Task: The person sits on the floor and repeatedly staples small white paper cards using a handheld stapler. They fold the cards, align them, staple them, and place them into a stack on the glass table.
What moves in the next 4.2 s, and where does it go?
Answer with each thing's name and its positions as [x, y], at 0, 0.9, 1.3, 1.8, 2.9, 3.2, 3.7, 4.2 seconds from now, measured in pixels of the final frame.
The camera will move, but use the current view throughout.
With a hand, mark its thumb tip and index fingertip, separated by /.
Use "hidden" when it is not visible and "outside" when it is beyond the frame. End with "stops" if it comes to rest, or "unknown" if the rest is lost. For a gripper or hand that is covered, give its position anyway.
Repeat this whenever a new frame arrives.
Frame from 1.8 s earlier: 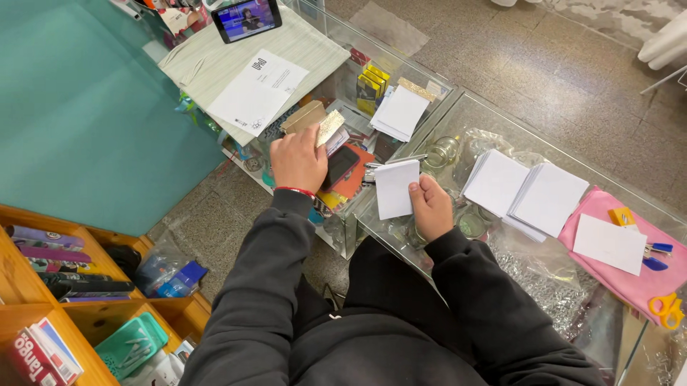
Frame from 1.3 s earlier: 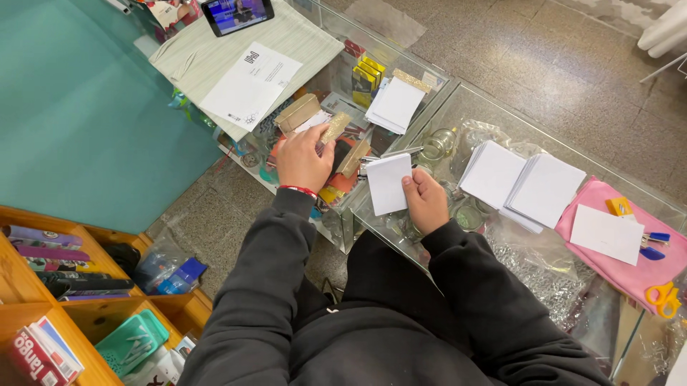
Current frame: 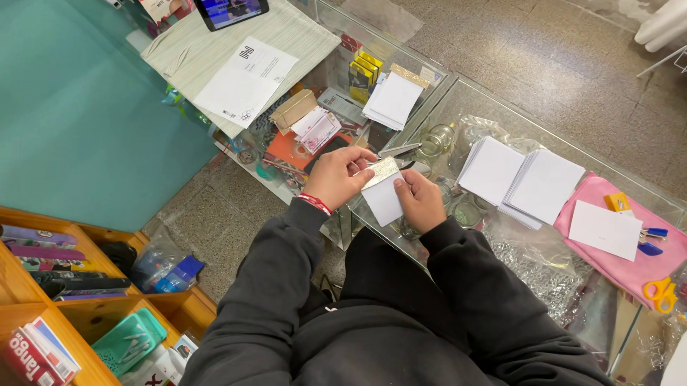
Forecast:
small stack of white paper cards: [384, 195] [384, 200] [391, 177] [394, 175] [337, 116] [352, 122] [372, 126] [381, 127]
folded gold glitter card strip: [381, 170] [377, 174] [366, 169] [370, 189] [338, 145] [370, 149] [390, 151] [397, 155]
black and chrome plier stapler: [400, 155] [400, 155] [400, 155] [400, 155] [381, 180] [393, 176] [400, 176] [407, 171]
left hand: [371, 174]/[372, 162] [378, 183]/[377, 177] [370, 167]/[361, 172] [377, 186]/[372, 181] [339, 139]/[330, 130] [370, 146]/[358, 138] [387, 147]/[378, 142] [390, 146]/[384, 141]
right hand: [397, 179]/[390, 181] [394, 181]/[387, 180] [413, 170]/[415, 162] [406, 171]/[408, 166] [374, 195]/[389, 166] [390, 182]/[401, 163] [395, 178]/[395, 174] [403, 175]/[398, 189]

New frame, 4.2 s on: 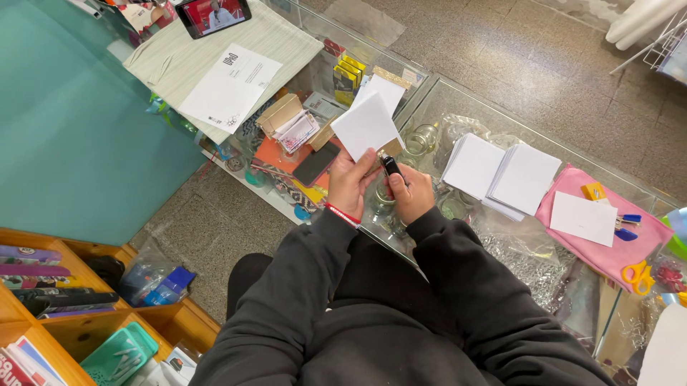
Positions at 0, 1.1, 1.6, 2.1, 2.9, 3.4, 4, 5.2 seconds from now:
small stack of white paper cards: [365, 127] [359, 127] [347, 119] [322, 120] [353, 147] [385, 134] [377, 99] [382, 104]
folded gold glitter card strip: [382, 153] [376, 155] [358, 151] [334, 149] [361, 125] [377, 110] [386, 81] [393, 84]
black and chrome plier stapler: [392, 168] [387, 167] [380, 175] [365, 183] [388, 167] stops
left hand: [375, 145]/[369, 141] [410, 178]/[405, 160] [348, 145]/[354, 152] [331, 145]/[329, 145] [343, 164]/[345, 159] [342, 156]/[332, 132] [334, 160]/[334, 142] [369, 203]/[377, 185]
right hand: [389, 173]/[385, 187] [384, 172]/[386, 186] [363, 190]/[381, 170] [358, 205]/[380, 175] [370, 179]/[379, 156] [407, 131]/[404, 131] [378, 108]/[395, 108] [486, 159]/[485, 147]

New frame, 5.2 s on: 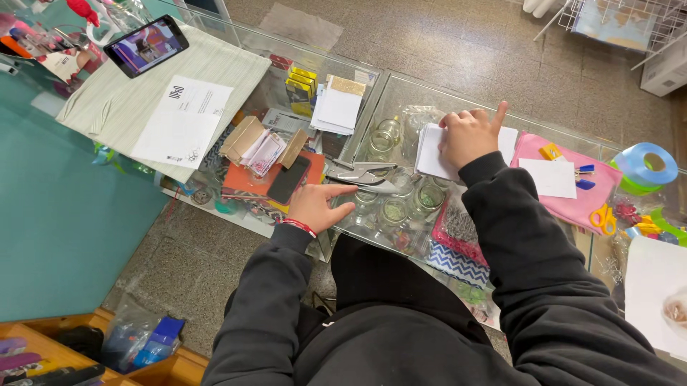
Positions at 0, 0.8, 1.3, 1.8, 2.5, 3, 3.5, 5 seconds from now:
small stack of white paper cards: hidden hidden hidden [385, 194] [354, 196] [354, 196] [354, 195] [352, 188]
left hand: [351, 206]/[354, 188] [351, 202]/[354, 181] [349, 201]/[352, 181] [370, 214]/[368, 180] [367, 197]/[356, 199] [368, 197]/[356, 200] [367, 200]/[357, 192] [357, 198]/[351, 183]
right hand: [449, 141]/[445, 129] [448, 144]/[447, 128] [441, 145]/[448, 132] [388, 177]/[391, 173] [443, 146]/[443, 118] [442, 146]/[448, 130] [422, 152]/[420, 143] [363, 201]/[353, 185]

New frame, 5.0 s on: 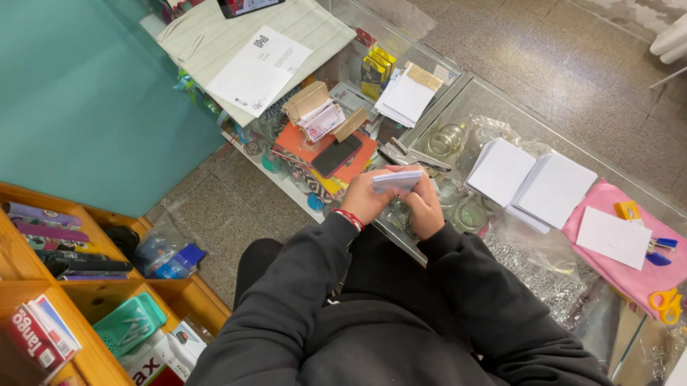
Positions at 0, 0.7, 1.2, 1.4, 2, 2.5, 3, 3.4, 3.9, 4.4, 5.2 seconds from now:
small stack of white paper cards: [397, 181] [399, 186] [398, 185] [392, 173] [397, 173] [391, 179] [388, 186] [387, 191] stops
folded gold glitter card strip: [350, 124] [350, 124] [350, 124] [350, 124] [356, 118] [367, 129] [383, 151] [383, 161] [383, 158] [378, 167] [383, 165]
left hand: [398, 193]/[398, 177] [402, 195]/[402, 185] [403, 192]/[402, 186] [398, 187]/[388, 173] [349, 140]/[352, 125] [361, 140]/[358, 126] [367, 159]/[372, 144] [372, 166]/[379, 150] [368, 166]/[376, 152] [379, 171]/[384, 157] [384, 169]/[382, 164]
right hand: [404, 197]/[399, 178] [415, 179]/[397, 184] [417, 176]/[396, 178] [395, 183]/[399, 170] [404, 175]/[407, 167] [399, 180]/[401, 168] [394, 185]/[395, 170] [391, 186]/[392, 171] stops

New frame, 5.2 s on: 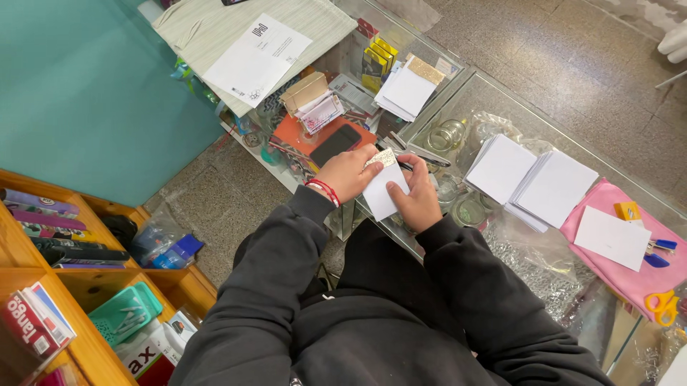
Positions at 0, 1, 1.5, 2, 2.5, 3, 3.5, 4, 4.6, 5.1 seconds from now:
small stack of white paper cards: [384, 189] [381, 192] [382, 155] [405, 152] [364, 119] [343, 111] [366, 104] [373, 105] [380, 109] [394, 107]
folded gold glitter card strip: [379, 160] [375, 162] [354, 150] [379, 175] [378, 148] [364, 134] [386, 135] [393, 136] [397, 140] [401, 143]
black and chrome plier stapler: [419, 157] [419, 157] [419, 157] [412, 158] [407, 159] [394, 156] [387, 164] [393, 160] [399, 158] [409, 160]
left hand: [380, 164]/[378, 158] [381, 169]/[375, 169] [357, 141]/[352, 149] [386, 163]/[377, 163] [365, 146]/[363, 143] [353, 135]/[349, 136] [371, 133]/[368, 132] [380, 136]/[377, 134] [385, 139]/[381, 137] [438, 206]/[407, 157]
right hand: [388, 186]/[398, 162] [385, 189]/[395, 162] [394, 176]/[393, 168] [410, 165]/[404, 186] [410, 156]/[418, 141] [386, 169]/[414, 148] [385, 171]/[386, 158] [394, 168]/[385, 169] [400, 166]/[390, 174] [406, 162]/[399, 177]

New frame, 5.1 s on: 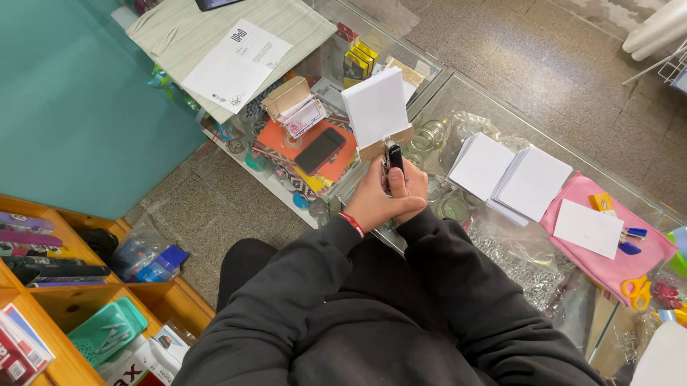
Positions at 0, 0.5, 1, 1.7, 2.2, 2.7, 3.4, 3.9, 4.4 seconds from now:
small stack of white paper cards: [377, 109] [379, 111] [369, 108] [324, 110] [355, 129] [369, 156] [426, 121] [418, 120] [422, 113]
folded gold glitter card strip: [385, 144] [386, 145] [384, 140] [348, 139] hidden hidden [434, 106] [430, 102] [435, 96]
black and chrome plier stapler: [394, 161] [393, 160] [389, 160] [362, 173] [362, 174] [370, 178] stops
left hand: [424, 204]/[392, 158] [423, 196]/[387, 157] [369, 138]/[365, 131] [329, 133]/[325, 127] [334, 143]/[336, 139] [358, 154]/[366, 142] [328, 144]/[325, 130] [328, 150]/[328, 137] [341, 159]/[343, 150]
right hand: [391, 163]/[385, 178] [394, 166]/[387, 185] [384, 165]/[381, 179] [354, 188]/[376, 162] [352, 193]/[373, 159] [379, 165]/[377, 156] [435, 135]/[439, 132] [409, 141]/[435, 129] [397, 144]/[417, 128]

